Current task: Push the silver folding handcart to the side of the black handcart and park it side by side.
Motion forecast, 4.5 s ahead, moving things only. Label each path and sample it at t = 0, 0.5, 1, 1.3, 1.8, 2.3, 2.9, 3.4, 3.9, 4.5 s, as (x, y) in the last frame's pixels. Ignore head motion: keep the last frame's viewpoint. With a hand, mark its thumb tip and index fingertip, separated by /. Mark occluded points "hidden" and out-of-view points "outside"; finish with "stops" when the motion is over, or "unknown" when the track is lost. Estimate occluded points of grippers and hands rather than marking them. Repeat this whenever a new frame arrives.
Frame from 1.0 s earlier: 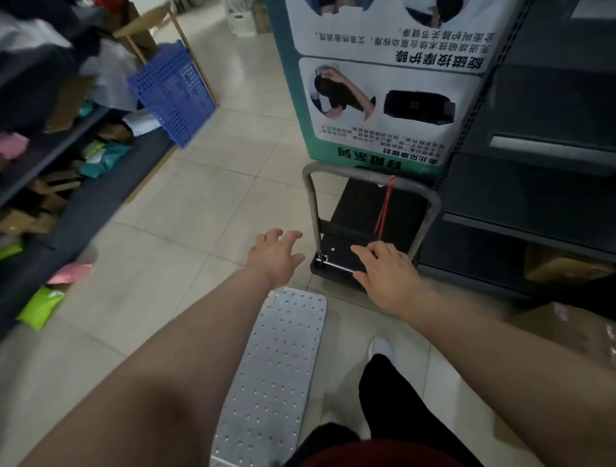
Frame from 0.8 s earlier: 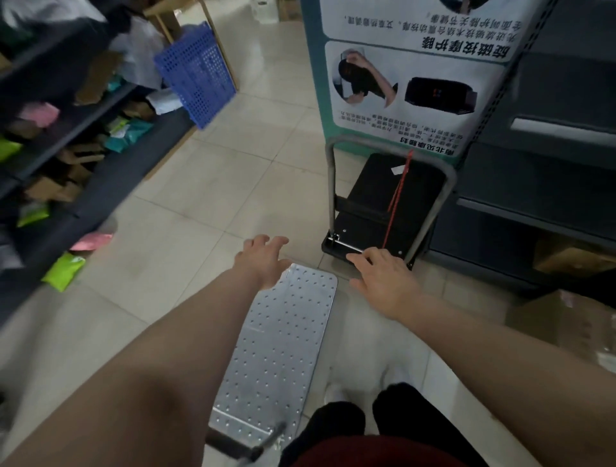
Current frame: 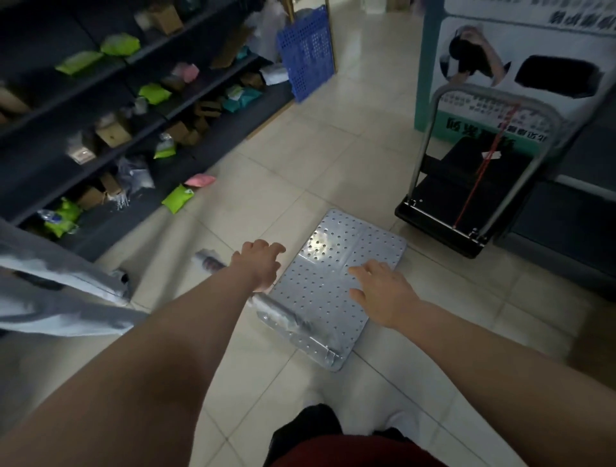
silver folding handcart: (327, 287) (327, 284) (326, 293) (328, 303) (340, 323) (344, 296) (341, 256) (331, 235) (329, 215) (337, 203)
left hand: (278, 260)/(282, 245) (227, 282)/(230, 272) (219, 310)/(216, 301) (229, 345)/(222, 332) (287, 354)/(280, 349) (311, 291)/(306, 288) (304, 227)/(302, 223) (272, 182)/(275, 179) (257, 145)/(263, 141) (270, 117)/(275, 116)
right hand: (351, 286)/(351, 266) (259, 302)/(271, 291) (252, 334)/(264, 329) (269, 366)/(277, 355) (343, 362)/(341, 348) (364, 290)/(362, 281) (351, 228)/(354, 226) (308, 191)/(313, 190) (284, 156)/(288, 157) (291, 129)/(298, 124)

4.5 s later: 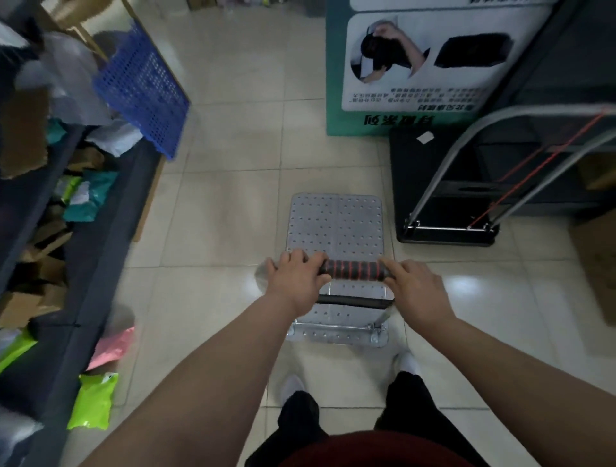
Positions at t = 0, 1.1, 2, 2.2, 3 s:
silver folding handcart: (337, 267) (345, 175) (360, 102) (371, 101) (372, 113)
left hand: (327, 271)/(323, 260) (317, 168)/(315, 161) (360, 118)/(352, 118) (367, 118)/(360, 118) (367, 109)/(364, 110)
right hand: (386, 276)/(381, 258) (368, 171)/(366, 162) (405, 117)/(401, 112) (410, 116)/(406, 112) (413, 110)/(406, 107)

